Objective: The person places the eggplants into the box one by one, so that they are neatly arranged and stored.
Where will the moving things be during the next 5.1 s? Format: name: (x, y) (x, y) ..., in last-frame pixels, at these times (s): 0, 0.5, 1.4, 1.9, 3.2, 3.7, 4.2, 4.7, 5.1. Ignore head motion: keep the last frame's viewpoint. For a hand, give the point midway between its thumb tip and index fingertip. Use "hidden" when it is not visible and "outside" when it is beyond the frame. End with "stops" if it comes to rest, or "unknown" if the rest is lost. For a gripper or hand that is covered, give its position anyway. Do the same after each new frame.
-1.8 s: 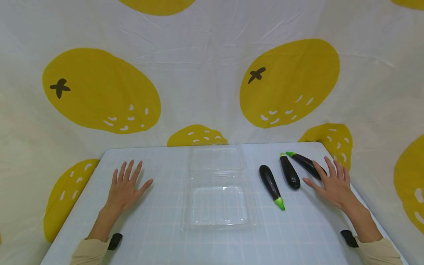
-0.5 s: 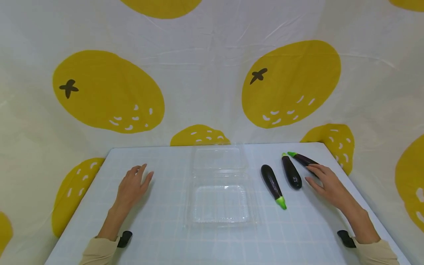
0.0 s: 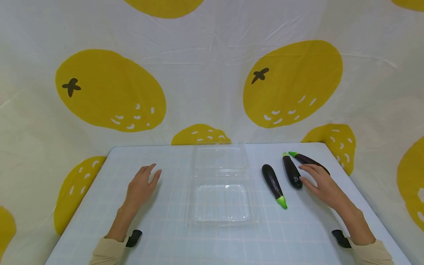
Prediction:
dark purple eggplant with green stem: (274, 185) (274, 185) (274, 185) (274, 185) (270, 184) (270, 183) (270, 178) (267, 178) (265, 178)
left hand: (154, 170) (165, 171) (179, 172) (185, 175) (189, 181) stops
right hand: (301, 176) (294, 176) (279, 181) (277, 182) (270, 185) (270, 184) (270, 181) (266, 179) (264, 179)

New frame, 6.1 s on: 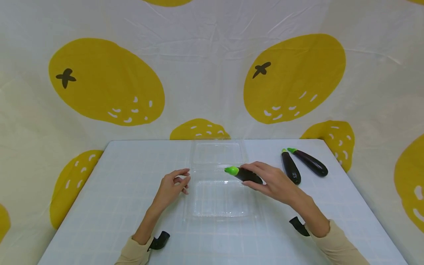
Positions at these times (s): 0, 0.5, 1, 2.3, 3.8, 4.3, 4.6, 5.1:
dark purple eggplant with green stem: (246, 175) (234, 181) (226, 191) (221, 207) (224, 209) stops
right hand: (243, 179) (231, 186) (223, 194) (217, 210) (238, 190) (250, 179) (258, 175) (269, 168)

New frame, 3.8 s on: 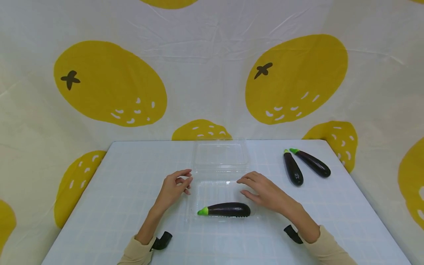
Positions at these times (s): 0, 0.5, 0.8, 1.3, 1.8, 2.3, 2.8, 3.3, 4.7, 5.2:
dark purple eggplant with green stem: (293, 167) (293, 167) (293, 167) (293, 167) (293, 167) (293, 167) (292, 167) (292, 167) (282, 163) (275, 162)
right hand: (239, 191) (252, 180) (260, 175) (271, 168) (282, 165) (290, 166) (293, 166) (293, 168) (285, 168) (279, 168)

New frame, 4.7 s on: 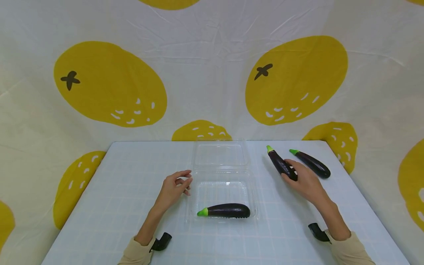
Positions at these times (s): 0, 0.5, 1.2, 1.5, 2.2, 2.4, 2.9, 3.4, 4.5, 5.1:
dark purple eggplant with green stem: (282, 164) (275, 163) (261, 166) (254, 168) (236, 175) (230, 178) (224, 189) (223, 193) stops
right hand: (285, 169) (279, 169) (264, 171) (257, 173) (239, 180) (234, 184) (227, 193) (227, 196) (227, 197) (239, 185)

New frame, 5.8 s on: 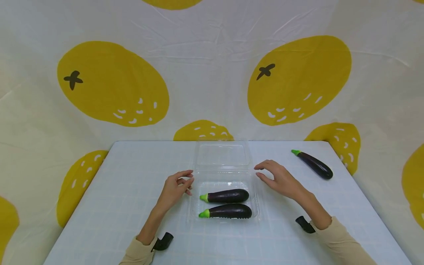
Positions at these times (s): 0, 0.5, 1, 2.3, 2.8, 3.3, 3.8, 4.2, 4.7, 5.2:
dark purple eggplant with green stem: (313, 163) (313, 163) (313, 163) (313, 163) (313, 161) (312, 162) (312, 161) (310, 162) (307, 162) (302, 161)
right hand: (257, 174) (267, 170) (277, 166) (306, 160) (314, 161) (317, 163) (317, 165) (315, 166) (312, 166) (307, 166)

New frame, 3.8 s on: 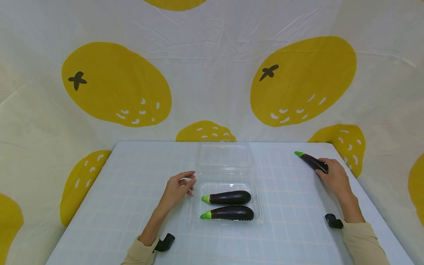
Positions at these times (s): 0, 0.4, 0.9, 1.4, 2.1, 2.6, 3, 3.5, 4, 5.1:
dark purple eggplant with green stem: (315, 163) (314, 164) (310, 164) (305, 163) (292, 163) (279, 165) (268, 168) (252, 171) (239, 175) (230, 182)
right hand: (321, 167) (319, 168) (315, 168) (311, 168) (299, 167) (285, 169) (274, 172) (256, 176) (243, 179) (233, 185)

